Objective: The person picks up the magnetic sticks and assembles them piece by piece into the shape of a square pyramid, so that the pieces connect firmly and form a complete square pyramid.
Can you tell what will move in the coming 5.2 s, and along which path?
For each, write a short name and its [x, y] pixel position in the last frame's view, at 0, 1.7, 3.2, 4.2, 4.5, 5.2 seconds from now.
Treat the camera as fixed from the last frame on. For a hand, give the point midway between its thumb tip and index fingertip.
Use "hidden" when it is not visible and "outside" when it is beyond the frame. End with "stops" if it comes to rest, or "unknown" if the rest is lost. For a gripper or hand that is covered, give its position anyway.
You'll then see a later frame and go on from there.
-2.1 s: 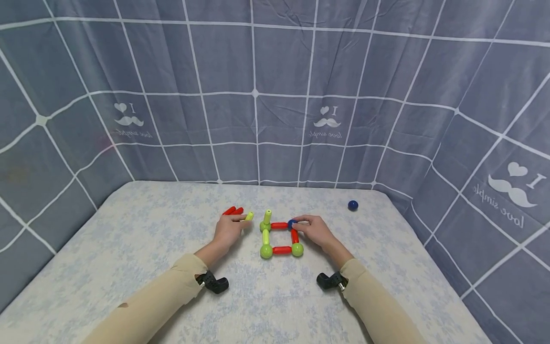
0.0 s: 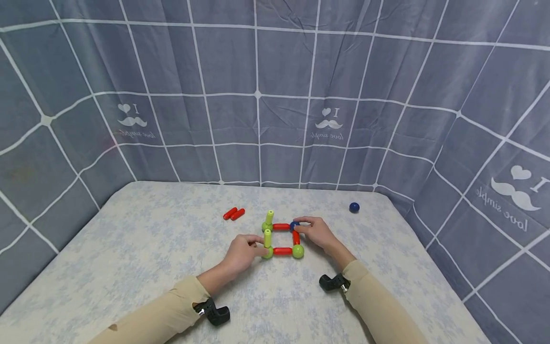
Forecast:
lime green magnetic stick: [267, 238] [265, 216] stops
red magnetic stick: [238, 214] [238, 214] [240, 211] [244, 213] [246, 213] [252, 225]
left hand: [266, 248] [258, 221] [237, 211] [243, 215] [245, 215] [250, 223]

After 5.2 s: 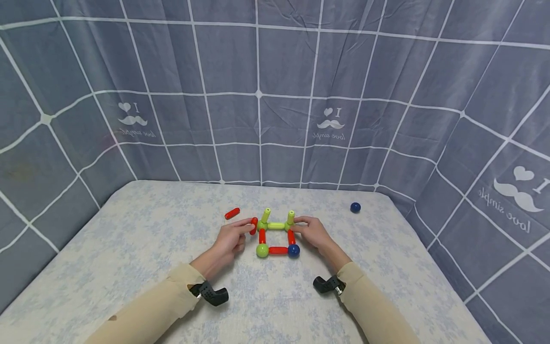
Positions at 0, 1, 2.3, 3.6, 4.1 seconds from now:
lime green magnetic stick: [266, 216] [266, 216] [287, 215] [291, 218] [291, 218]
red magnetic stick: [253, 226] [263, 237] [262, 216] stops
left hand: [251, 223] [262, 240] [256, 224] [258, 223] [249, 215]
right hand: [288, 225] [287, 224] [292, 246] [286, 223] [286, 223]

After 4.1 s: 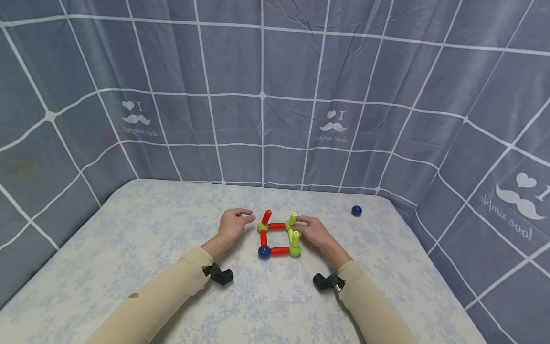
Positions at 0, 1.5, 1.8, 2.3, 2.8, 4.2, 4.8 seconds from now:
red magnetic stick: hidden [237, 212] [239, 211] [245, 216] [254, 225] [266, 239] [268, 236]
left hand: [251, 216] [235, 214] [237, 213] [243, 216] [252, 222] [263, 237] [267, 235]
right hand: [288, 224] [288, 224] [288, 224] [288, 224] [289, 224] [296, 233] [289, 239]

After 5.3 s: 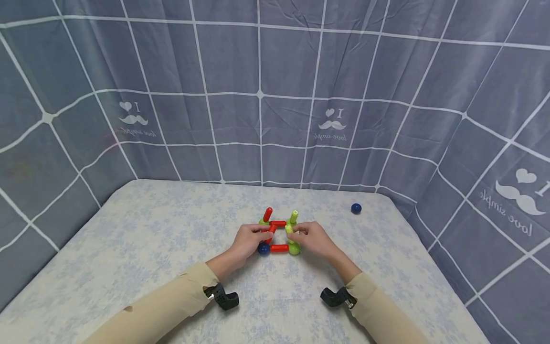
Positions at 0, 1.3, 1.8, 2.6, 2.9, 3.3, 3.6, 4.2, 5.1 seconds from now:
right hand: [285, 236] [285, 236] [294, 217] [285, 221] [282, 224] [282, 223] [283, 222] [283, 237] [284, 236]

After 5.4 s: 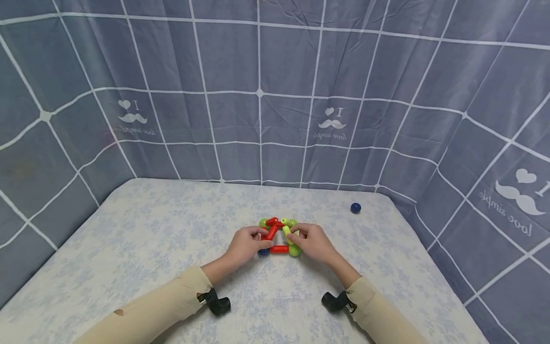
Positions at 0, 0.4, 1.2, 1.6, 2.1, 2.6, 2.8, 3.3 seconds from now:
dark blue magnetic ball: [356, 207] [356, 207] [356, 207] [355, 208] [356, 208] [351, 208] [343, 207] [323, 204]
right hand: [285, 235] [303, 222] [351, 199] [355, 204] [355, 207] [350, 206] [342, 205] [322, 202]

